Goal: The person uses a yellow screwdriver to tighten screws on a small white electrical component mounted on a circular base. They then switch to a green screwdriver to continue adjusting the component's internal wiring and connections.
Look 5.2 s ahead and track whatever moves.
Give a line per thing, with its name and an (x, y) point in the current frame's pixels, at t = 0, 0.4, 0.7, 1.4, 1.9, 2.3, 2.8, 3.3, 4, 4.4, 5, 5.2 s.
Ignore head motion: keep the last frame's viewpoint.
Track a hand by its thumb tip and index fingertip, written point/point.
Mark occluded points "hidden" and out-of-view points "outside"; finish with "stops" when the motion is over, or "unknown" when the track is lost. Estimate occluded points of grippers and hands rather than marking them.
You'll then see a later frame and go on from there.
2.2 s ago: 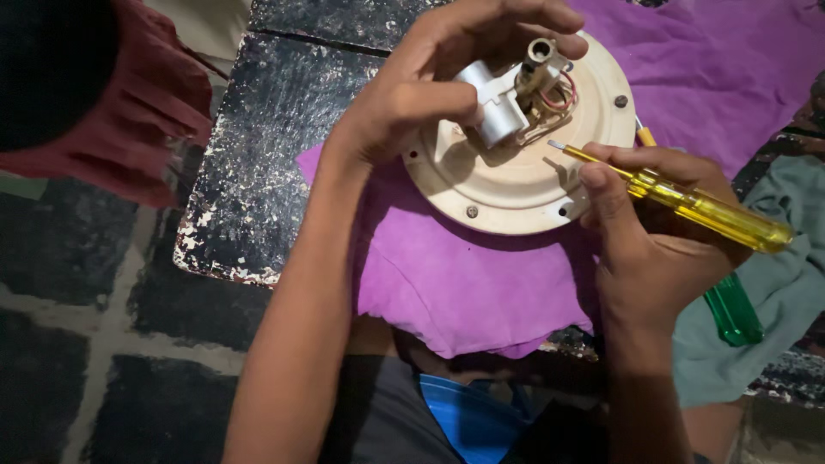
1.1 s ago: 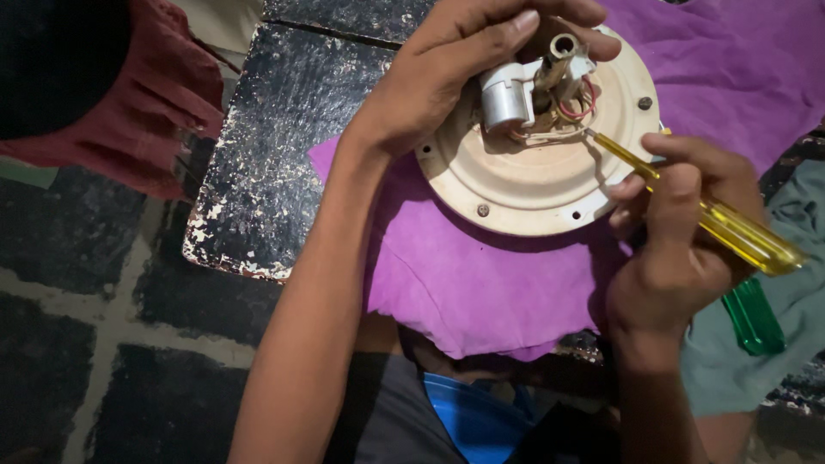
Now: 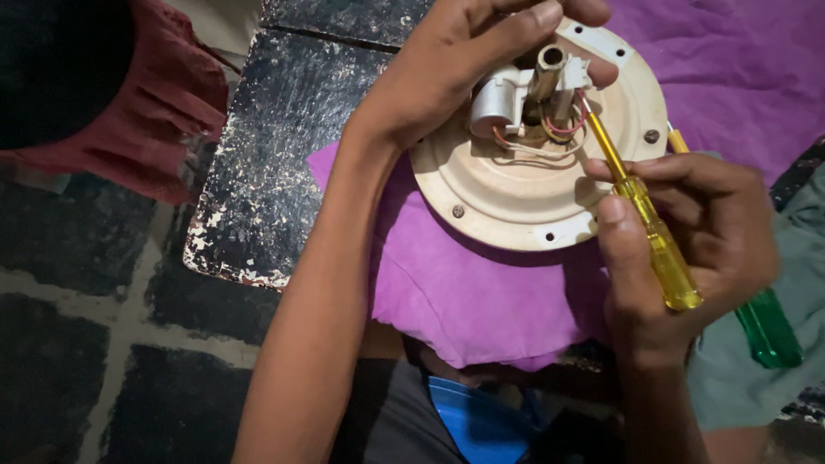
yellow screwdriver: (641, 209) (638, 211) (646, 206) (608, 208) (610, 215) (628, 226) (620, 226) (634, 181) (617, 135) (619, 130) (636, 136) (635, 149)
round fan motor with capacitor and connector: (539, 131) (539, 132) (535, 122) (537, 124) (538, 131) (538, 131) (536, 124) (528, 132) (507, 128) (514, 135) stops
left hand: (551, 5)/(589, 16) (550, 78)/(572, 70) (546, 82)/(567, 55) (547, 76)/(572, 47) (561, 84)/(575, 54) (553, 82)/(577, 44) (541, 66)/(580, 66) (532, 65)/(566, 92) (534, 74)/(574, 67) (543, 84)/(579, 71) stops
right hand: (623, 190)/(655, 173) (619, 190)/(654, 172) (622, 190)/(676, 178) (581, 188)/(634, 185) (576, 185)/(631, 182) (600, 205)/(650, 200) (608, 209)/(647, 198) (589, 166)/(592, 151) (547, 144)/(573, 125) (547, 146)/(583, 128) (568, 146)/(597, 133) (565, 133)/(597, 130)

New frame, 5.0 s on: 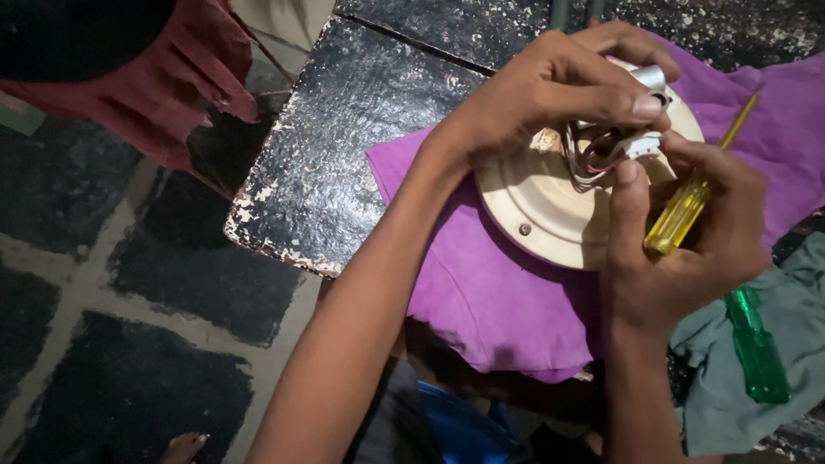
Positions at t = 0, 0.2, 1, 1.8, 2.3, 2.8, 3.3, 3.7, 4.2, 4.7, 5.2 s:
yellow screwdriver: (703, 178) (699, 188) (686, 167) (681, 179) (677, 178) (689, 180) (696, 175) (691, 170) (692, 170) (718, 165) (735, 183)
left hand: (633, 114)/(659, 113) (635, 116)/(659, 111) (626, 120)/(653, 115) (622, 119)/(647, 116) (630, 127)/(649, 128) (627, 131)/(645, 136) (632, 144)/(656, 137) (628, 137)/(651, 128) (635, 126)/(651, 134) (576, 185)/(683, 80) (570, 154)/(666, 71)
right hand: (637, 177)/(665, 169) (637, 164)/(666, 167) (627, 175)/(650, 169) (635, 182)/(645, 167) (634, 173)/(653, 170) (639, 166)/(659, 152) (647, 160)/(679, 141) (653, 185)/(679, 149) (655, 160)/(676, 141) (772, 191)/(728, 138) (794, 217)/(738, 170)

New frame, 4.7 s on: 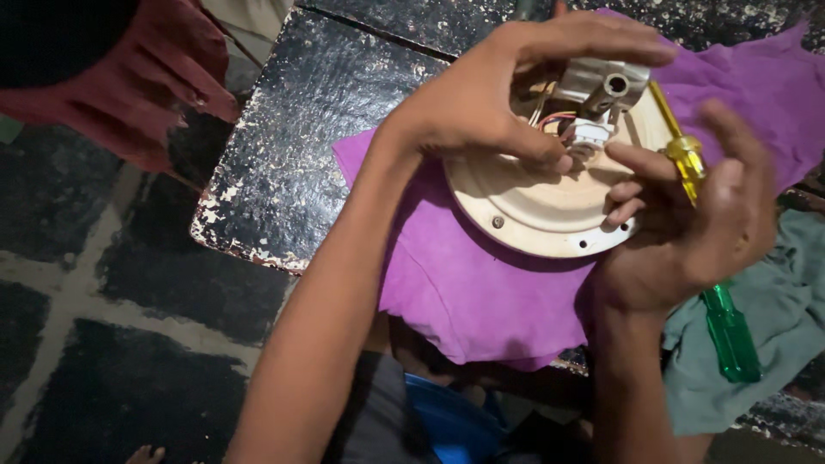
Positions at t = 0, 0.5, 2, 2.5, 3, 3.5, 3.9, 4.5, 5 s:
yellow screwdriver: (682, 148) (702, 166) (678, 161) (675, 164) (673, 166) (671, 174) (666, 168) (667, 175) (728, 161)
left hand: (543, 173)/(643, 61) (536, 143)/(628, 53) (543, 140)/(608, 41) (538, 108)/(614, 32) (606, 92)/(646, 63) (579, 162)/(649, 48) (581, 163)/(638, 71) (588, 161)/(656, 70) (571, 191)/(655, 77)
right hand: (734, 173)/(692, 120) (759, 199)/(706, 153) (632, 143)/(662, 155) (633, 142)/(661, 157) (638, 137)/(661, 158) (630, 147)/(657, 162) (629, 149)/(649, 167) (617, 169)/(659, 178) (731, 169)/(723, 165)

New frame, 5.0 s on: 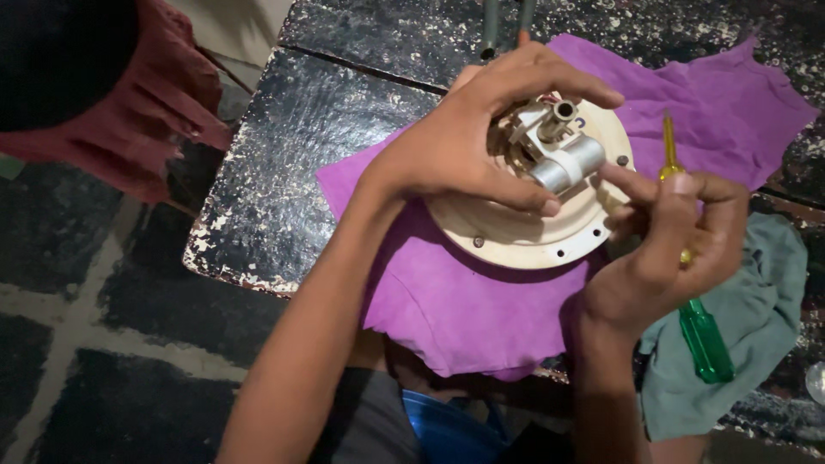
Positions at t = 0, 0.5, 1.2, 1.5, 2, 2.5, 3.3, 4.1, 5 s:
yellow screwdriver: (674, 180) (649, 174) (643, 170) (635, 184) (650, 228) (650, 245) (647, 236) (768, 243) (718, 212)
green-handled screwdriver: (693, 309) (693, 309) (693, 309) (693, 309) (693, 309) (693, 309) (693, 309) (693, 309) (675, 289)
left hand: (533, 212)/(600, 107) (492, 158)/(565, 84) (495, 165)/(563, 76) (492, 165)/(563, 77) (488, 168)/(562, 86) (479, 167)/(570, 86) (490, 152)/(571, 99) (515, 119)/(558, 66) (489, 43)/(517, 58)
right hand: (677, 188)/(670, 185) (677, 180)/(647, 190) (671, 182)/(635, 192) (711, 207)/(650, 138) (653, 224)/(658, 198) (655, 228)/(642, 208) (658, 213)/(649, 187) (695, 234)/(786, 220) (662, 315)/(696, 309)

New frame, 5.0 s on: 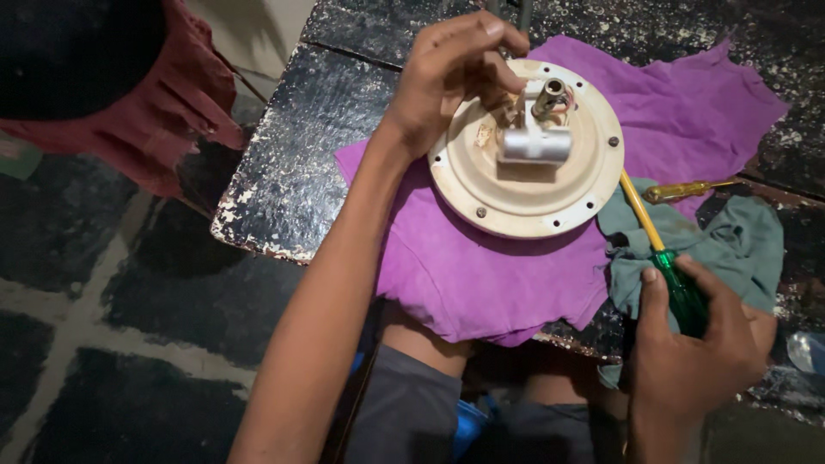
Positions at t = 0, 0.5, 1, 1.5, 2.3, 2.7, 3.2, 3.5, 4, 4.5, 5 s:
green-handled screwdriver: (659, 250) (669, 245) (679, 271) (669, 372) (611, 290) (595, 264) (588, 261) (585, 261) (630, 258) (649, 275) (618, 275)
left hand: (492, 33)/(516, 48) (534, 111)/(550, 86) (534, 114)/(550, 87) (538, 116)/(542, 101) (542, 116)/(551, 98) (540, 113)/(547, 101) (534, 111)/(545, 100) (522, 108)/(545, 100) (525, 105)/(541, 90) stops
right hand: (650, 283)/(679, 275) (672, 280)/(690, 270) (795, 287)/(753, 289) (743, 399)/(735, 407) (612, 318)/(628, 318) (605, 297)/(614, 295) (601, 300)/(612, 288) (592, 310)/(608, 301) (632, 300)/(683, 288) (675, 331)/(715, 296) (642, 336)/(666, 315)

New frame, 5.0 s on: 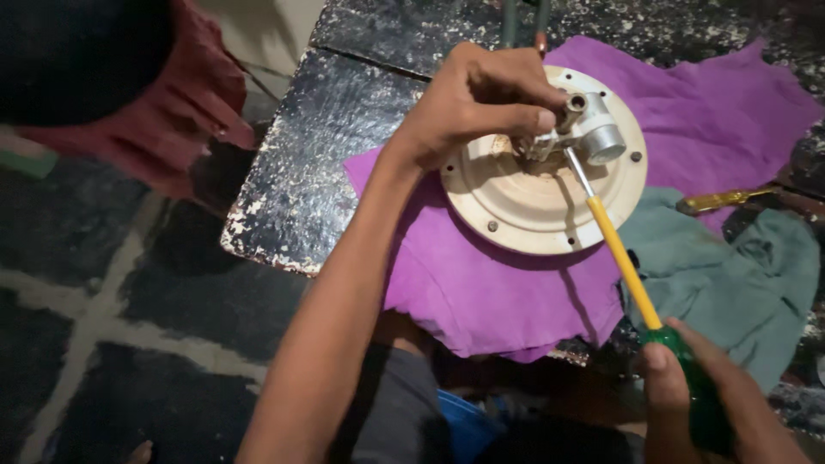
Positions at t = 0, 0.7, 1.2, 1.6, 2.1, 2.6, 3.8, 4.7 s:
green-handled screwdriver: (643, 303) (648, 308) (620, 302) (634, 303) (632, 305) (629, 295) (609, 306) (702, 277)
right hand: (662, 362)/(688, 339) (675, 408)/(676, 353) (666, 335)/(663, 307) (636, 368)/(703, 338) (631, 368)/(676, 333) (654, 354)/(675, 344) (635, 377)/(672, 356) (607, 246)/(621, 230)

